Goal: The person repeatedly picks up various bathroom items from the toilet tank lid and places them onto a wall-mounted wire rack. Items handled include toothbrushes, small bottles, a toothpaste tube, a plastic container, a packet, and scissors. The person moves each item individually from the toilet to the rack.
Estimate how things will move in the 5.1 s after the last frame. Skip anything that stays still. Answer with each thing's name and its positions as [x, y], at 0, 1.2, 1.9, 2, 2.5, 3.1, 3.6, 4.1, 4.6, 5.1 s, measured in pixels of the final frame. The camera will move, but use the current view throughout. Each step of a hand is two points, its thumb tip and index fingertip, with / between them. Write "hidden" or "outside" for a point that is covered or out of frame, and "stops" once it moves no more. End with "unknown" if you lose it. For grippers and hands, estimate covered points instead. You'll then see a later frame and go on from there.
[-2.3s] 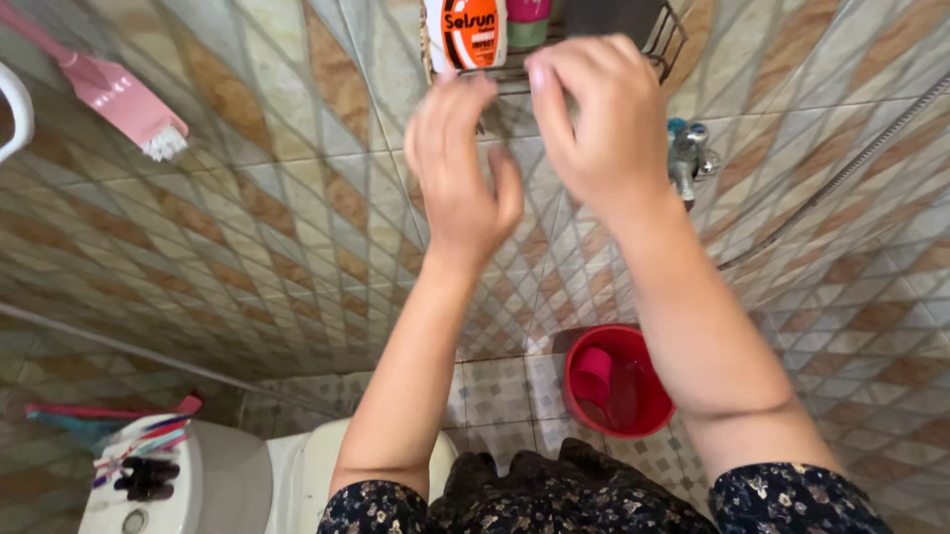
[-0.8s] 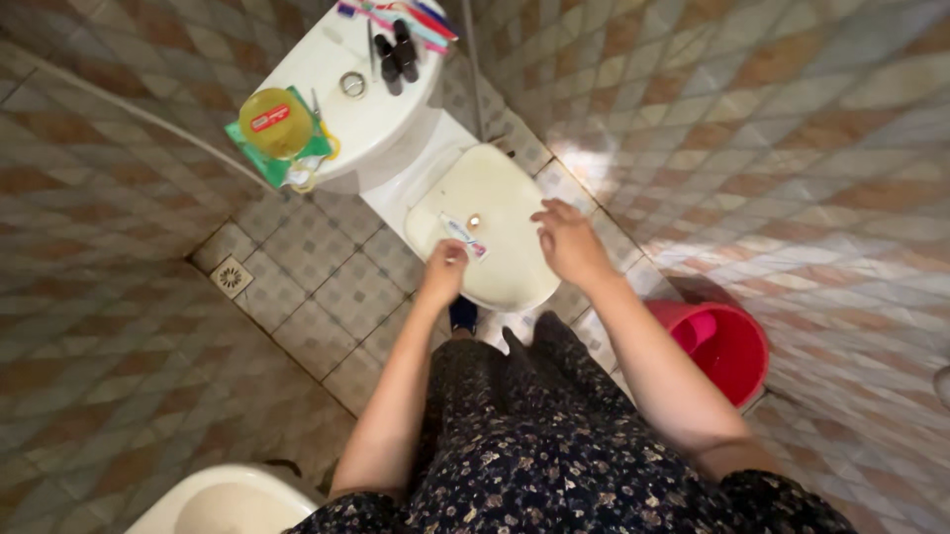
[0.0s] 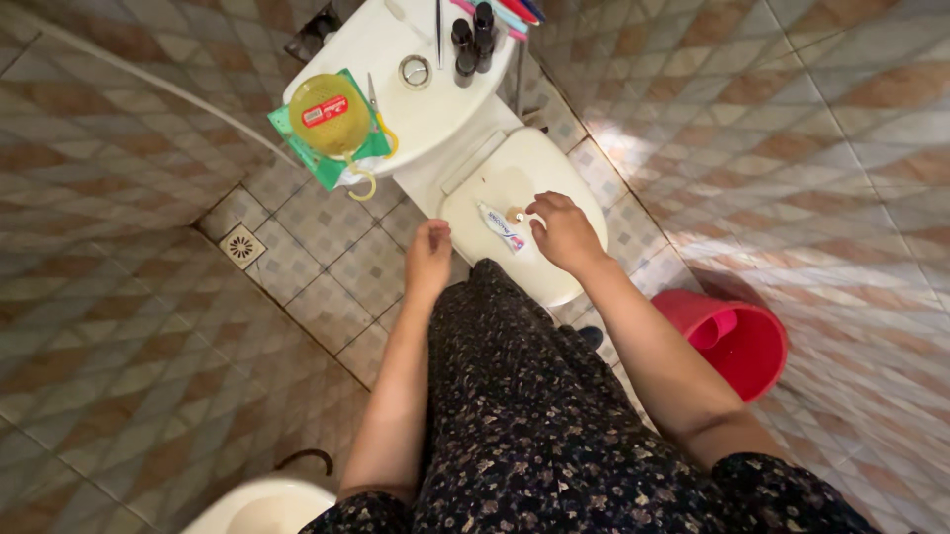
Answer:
blue and clear toothbrush: outside outside outside outside outside outside [669, 196] outside outside outside
left hand: [447, 233]/[442, 226] [408, 199]/[373, 178] [465, 222]/[459, 197] [463, 222]/[459, 197] [485, 220]/[485, 198] [496, 209]/[497, 186] [690, 248]/[681, 220] [895, 400]/outside outside outside
right hand: [533, 224]/[528, 212] [486, 192]/[481, 180] [486, 100]/[486, 65] [494, 91]/[495, 56] [569, 41]/[571, 30] [566, 61]/[573, 51] [673, 268]/[689, 254] [935, 435]/outside outside outside

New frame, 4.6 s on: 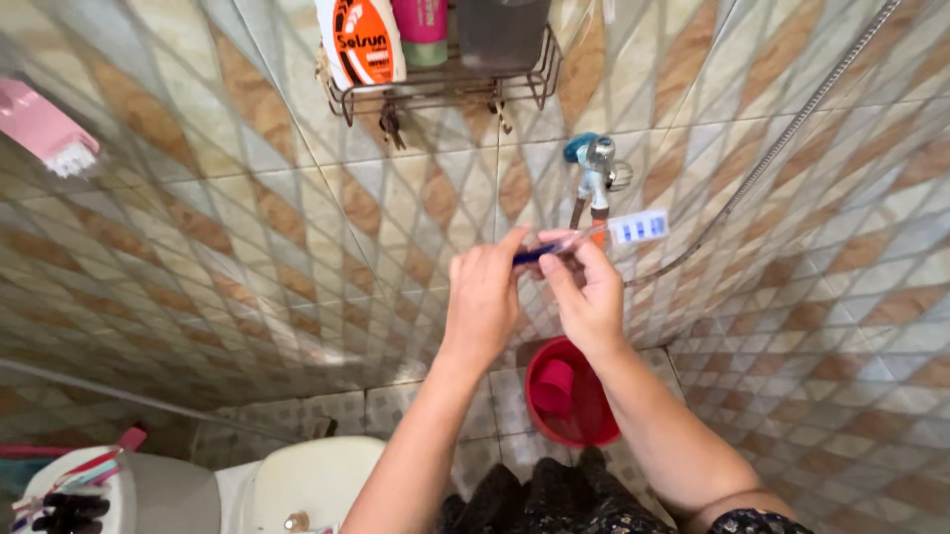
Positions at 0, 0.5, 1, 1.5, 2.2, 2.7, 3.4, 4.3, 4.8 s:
blue and clear toothbrush: [582, 240] outside hidden hidden hidden hidden hidden hidden hidden
red and white toothbrush: [83, 470] [83, 470] [83, 470] [83, 470] [83, 470] [83, 470] [110, 470] [256, 447] [539, 336]
left hand: [518, 266]/[523, 224] [506, 110]/[485, 31] [518, 107]/[495, 24] [480, 277]/[477, 252] [295, 505]/[284, 493] outside outside [353, 458]/[353, 435] [525, 382]/[528, 352]
right hand: [545, 258]/[544, 239] outside outside [490, 207]/[513, 183] [271, 485]/[268, 479] [217, 447]/[213, 444] [214, 432]/[214, 424] [370, 434]/[365, 411] [541, 349]/[532, 329]

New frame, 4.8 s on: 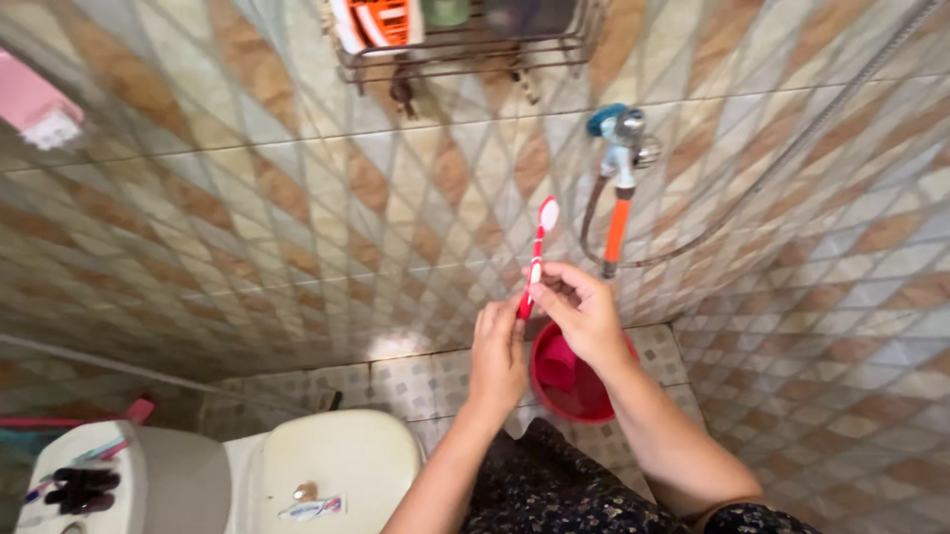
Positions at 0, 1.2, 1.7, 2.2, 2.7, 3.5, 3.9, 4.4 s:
red and white toothbrush: [537, 260] outside hidden hidden hidden hidden hidden hidden
light teal toothbrush: [97, 452] [97, 452] [97, 452] [97, 452] [97, 452] [101, 460] [132, 431] [148, 450]
left hand: [521, 319]/[525, 291] [544, 74]/outside [480, 264]/[455, 221] [359, 420]/[339, 406] [241, 491]/[213, 478] [220, 524]/[211, 509] [209, 511]/[194, 496] [224, 463]/[211, 442]
right hand: [537, 288]/[530, 270] outside [454, 211]/[456, 203] [357, 405]/[350, 397] [221, 457]/[217, 450] [180, 422]/[176, 412] [216, 418]/[219, 414] [265, 446]/[260, 434]

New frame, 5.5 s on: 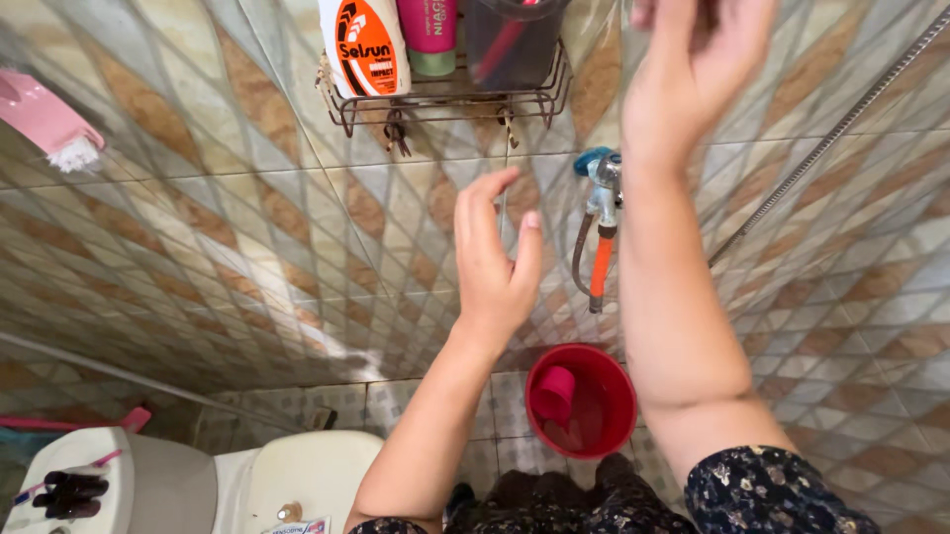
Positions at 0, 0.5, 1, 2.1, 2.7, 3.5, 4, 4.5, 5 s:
pink toothbrush: [71, 475] [71, 475] [71, 475] [71, 475] [114, 490] [195, 476] [394, 402] [623, 240] hidden
left hand: [529, 217]/[509, 174] [522, 244]/[508, 208] [481, 293]/[464, 263] outside/[225, 529] outside/[237, 531] [271, 477]/[273, 468] [426, 420]/[425, 408] [501, 344]/[480, 306] [572, 162]/[546, 91]

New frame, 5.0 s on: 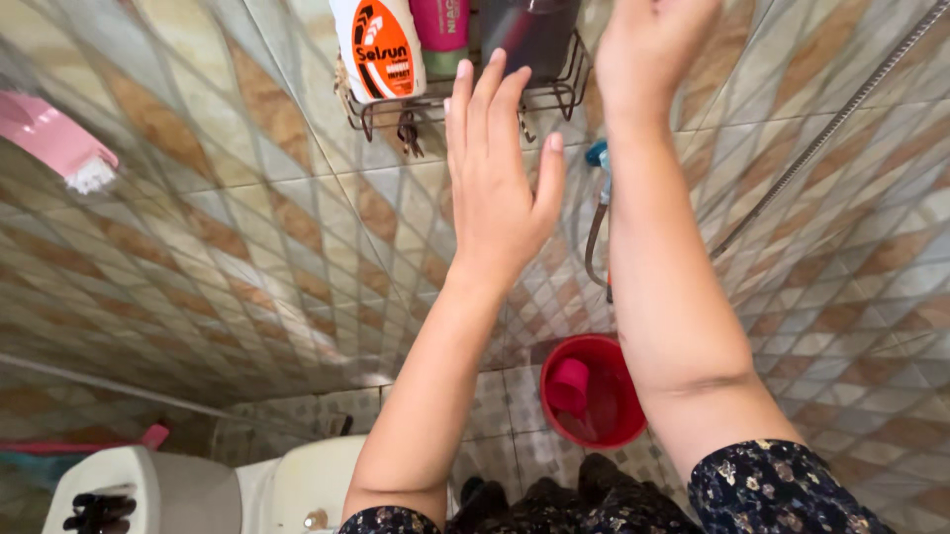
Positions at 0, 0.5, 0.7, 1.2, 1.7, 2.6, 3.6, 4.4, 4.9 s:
small white tube: hidden hidden hidden hidden hidden hidden [287, 506] [508, 238] hidden
left hand: [548, 139]/[519, 70] [552, 134]/[525, 70] [491, 260]/[477, 228] [382, 496]/[369, 482] outside outside [289, 526]/[285, 504] [444, 393]/[412, 337] [454, 374]/[432, 321]

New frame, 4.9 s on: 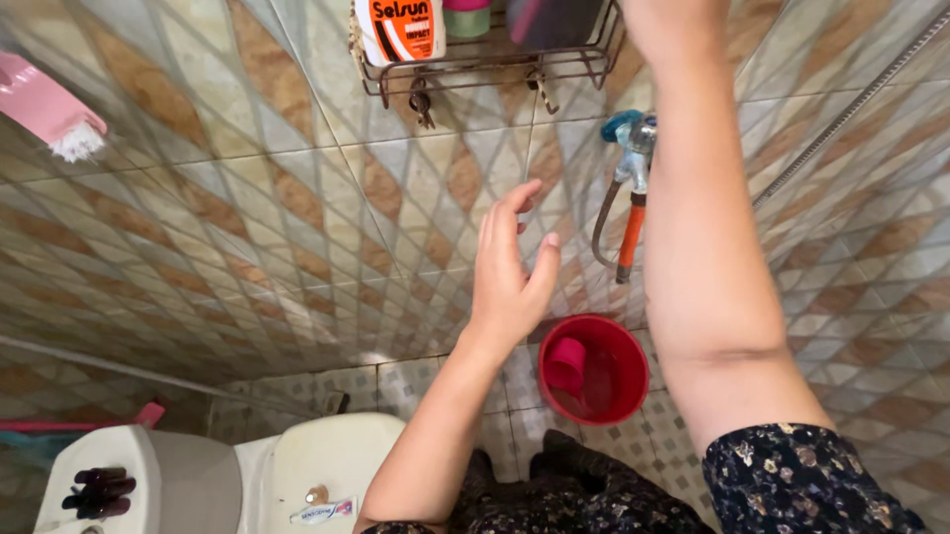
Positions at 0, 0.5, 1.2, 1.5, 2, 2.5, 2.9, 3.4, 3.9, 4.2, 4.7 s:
small beige bottle with silver cap: [316, 495] [316, 495] [316, 495] [316, 495] [316, 495] [316, 495] [316, 495] [316, 495] [324, 505] [281, 520] [392, 417]
left hand: [553, 241]/[535, 184] [538, 253]/[522, 205] [386, 422]/[372, 411] [328, 486]/[311, 477] outside outside outside outside outside [333, 528]/[293, 514] [411, 427]/[405, 394]

